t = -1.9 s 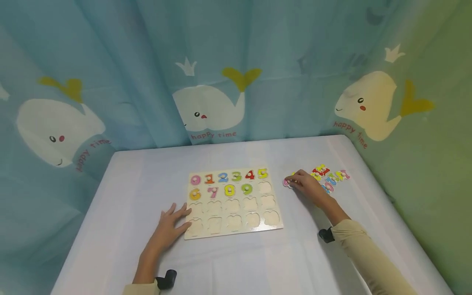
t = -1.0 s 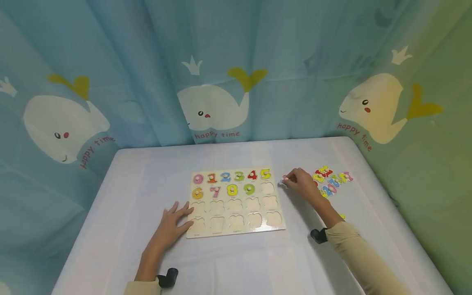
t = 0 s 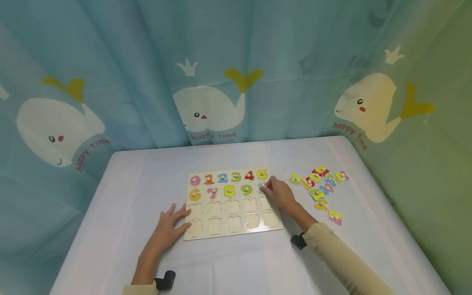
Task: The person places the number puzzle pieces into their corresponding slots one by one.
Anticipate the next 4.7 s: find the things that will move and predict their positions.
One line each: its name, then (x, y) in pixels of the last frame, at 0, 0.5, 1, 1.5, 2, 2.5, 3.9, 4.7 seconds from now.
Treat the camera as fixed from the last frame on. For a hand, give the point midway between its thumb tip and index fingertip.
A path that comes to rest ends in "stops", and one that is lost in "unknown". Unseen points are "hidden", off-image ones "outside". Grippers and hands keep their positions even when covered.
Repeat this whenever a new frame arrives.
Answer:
yellow and red number 11 piece: (321, 171) (322, 169) (323, 167) (324, 165) (299, 161) (212, 200) (195, 210) (195, 210)
right hand: (264, 189) (307, 170) (326, 163) (329, 161) (302, 158) (214, 197) (290, 164) (307, 174)

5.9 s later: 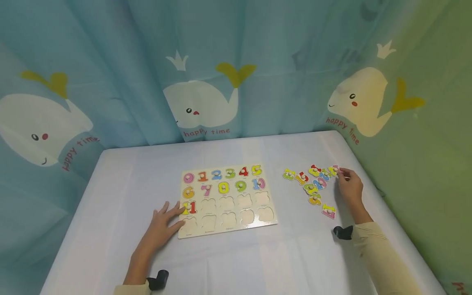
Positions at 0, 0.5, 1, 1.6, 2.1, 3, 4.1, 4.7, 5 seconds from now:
yellow and green number 19 piece: (310, 189) (310, 189) (310, 189) (310, 189) (310, 189) (310, 189) (310, 189) (305, 190) (301, 189)
right hand: (341, 171) (329, 172) (326, 175) (328, 175) (333, 175) (327, 175) (316, 187) (307, 189) (302, 192)

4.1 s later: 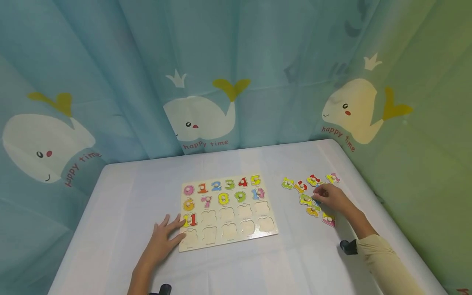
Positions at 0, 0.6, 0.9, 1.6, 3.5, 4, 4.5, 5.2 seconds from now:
green and blue number 12 piece: hidden hidden (321, 188) hidden (305, 175) (205, 216) stops
red and yellow number 18 piece with plain wooden back: (313, 180) (313, 180) (313, 180) (312, 179) (294, 172) stops
right hand: (315, 195) (306, 198) (301, 200) (310, 185) (307, 173) (205, 214) (206, 215) (292, 183)

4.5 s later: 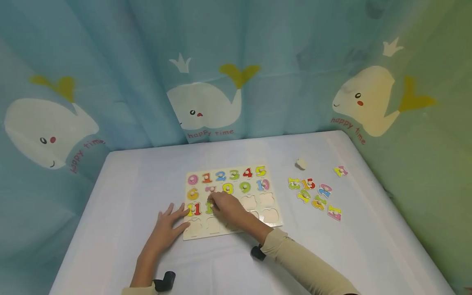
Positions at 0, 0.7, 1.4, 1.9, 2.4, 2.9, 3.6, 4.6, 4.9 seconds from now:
yellow and green number 13 piece: (294, 184) (294, 184) (255, 195) (229, 204) stops
pink and yellow number 14 piece: (341, 171) (341, 171) (341, 171) (341, 171) (341, 171) (320, 170) (293, 169) (248, 201) (247, 201)
right hand: (211, 205) (298, 176) (256, 191) (228, 200) (277, 183) (337, 163) (297, 166) (247, 200) (247, 200)

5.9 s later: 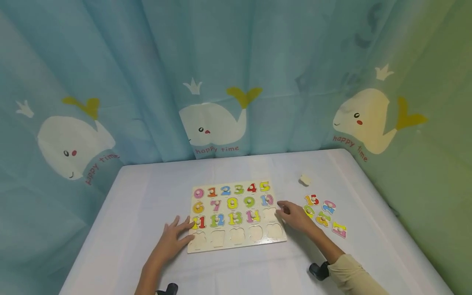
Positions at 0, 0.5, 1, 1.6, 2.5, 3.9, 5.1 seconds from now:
orange and red number 15 piece: (312, 200) (312, 200) (312, 200) (312, 200) (312, 200) (293, 200) (270, 214)
right hand: (277, 208) (276, 211) (276, 210) (276, 212) (282, 205) (293, 199) (329, 207)

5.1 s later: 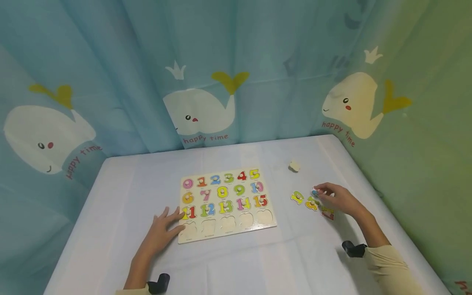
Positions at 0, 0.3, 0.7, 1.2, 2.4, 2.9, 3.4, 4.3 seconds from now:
green and orange number 16 piece: (312, 203) (312, 203) (312, 203) (311, 201) (187, 230) stops
yellow and pink number 17 piece: (327, 213) (327, 213) (327, 213) (327, 213) (327, 213) (327, 213) (310, 212) (207, 227)
right hand: (318, 192) (324, 209) (316, 203) (311, 201) (185, 229) (280, 204) (302, 208) (205, 224)

